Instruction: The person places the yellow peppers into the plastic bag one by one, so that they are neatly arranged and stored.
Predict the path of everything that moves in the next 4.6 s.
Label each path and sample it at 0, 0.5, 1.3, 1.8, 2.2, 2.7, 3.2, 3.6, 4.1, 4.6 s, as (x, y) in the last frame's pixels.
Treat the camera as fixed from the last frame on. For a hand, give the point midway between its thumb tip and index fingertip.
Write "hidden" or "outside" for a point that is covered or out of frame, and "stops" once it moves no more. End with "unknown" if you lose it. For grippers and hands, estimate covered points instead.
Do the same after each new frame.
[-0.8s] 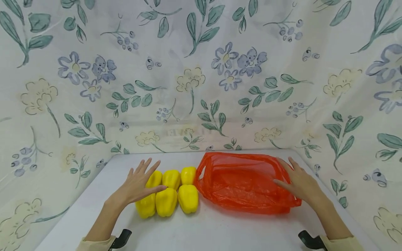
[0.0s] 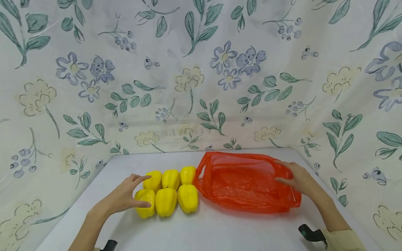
yellow bell pepper: (145, 203) (145, 203) (146, 203) (145, 203) (145, 199) (145, 190) (165, 178) (178, 175) (201, 176) (222, 176)
left hand: (147, 191) (145, 200) (143, 204) (143, 202) (142, 199) (142, 189) (161, 178) (174, 176) (197, 176) (218, 175)

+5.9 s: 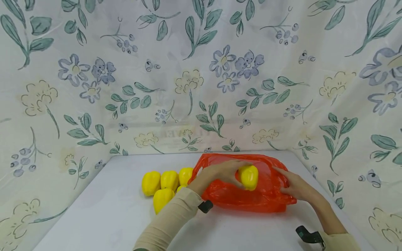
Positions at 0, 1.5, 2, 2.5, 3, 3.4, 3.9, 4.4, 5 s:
yellow bell pepper: (249, 177) (260, 175) stops
left hand: (246, 176) (257, 173) (256, 174) (243, 175) (208, 175) (181, 180) (165, 192) (163, 199) (163, 201)

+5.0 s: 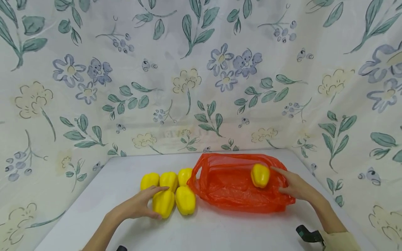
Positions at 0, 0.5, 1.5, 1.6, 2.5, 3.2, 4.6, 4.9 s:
yellow bell pepper: (164, 204) (164, 203) (161, 191) (162, 188) (194, 175) (218, 170) (240, 175) (240, 174)
left hand: (162, 202) (161, 203) (158, 189) (159, 187) (191, 175) (215, 168) (240, 175) (240, 174)

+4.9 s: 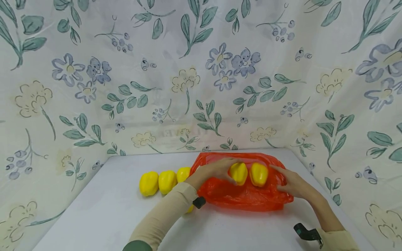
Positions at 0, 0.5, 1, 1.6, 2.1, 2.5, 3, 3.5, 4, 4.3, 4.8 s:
yellow bell pepper: (190, 208) (190, 208) (190, 208) (190, 208) (190, 208) (190, 208) (190, 208) (190, 208) (190, 208) (179, 202) (178, 205)
left hand: (238, 173) (237, 172) (238, 172) (236, 171) (230, 171) (216, 172) (193, 172) (180, 181) (181, 193) (182, 197) (180, 200)

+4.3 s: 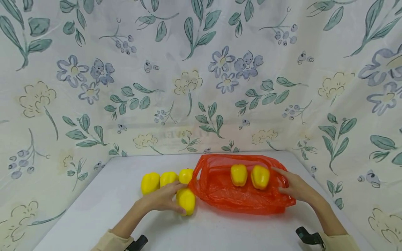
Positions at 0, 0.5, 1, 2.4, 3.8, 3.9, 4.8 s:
yellow bell pepper: (185, 202) (184, 203) (184, 207) (213, 186) (221, 173) stops
left hand: (183, 198) (182, 202) (183, 206) (211, 186) (220, 172) stops

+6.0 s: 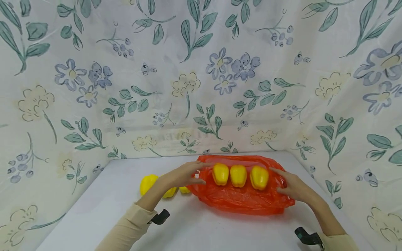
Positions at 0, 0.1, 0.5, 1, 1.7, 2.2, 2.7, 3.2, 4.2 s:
yellow bell pepper: (148, 184) (148, 184) (148, 184) (148, 184) (150, 186) (150, 185) (150, 185) (149, 181) (168, 170)
left hand: (205, 175) (196, 176) (173, 179) (154, 185) (149, 186) (149, 185) (149, 185) (147, 181) (167, 170)

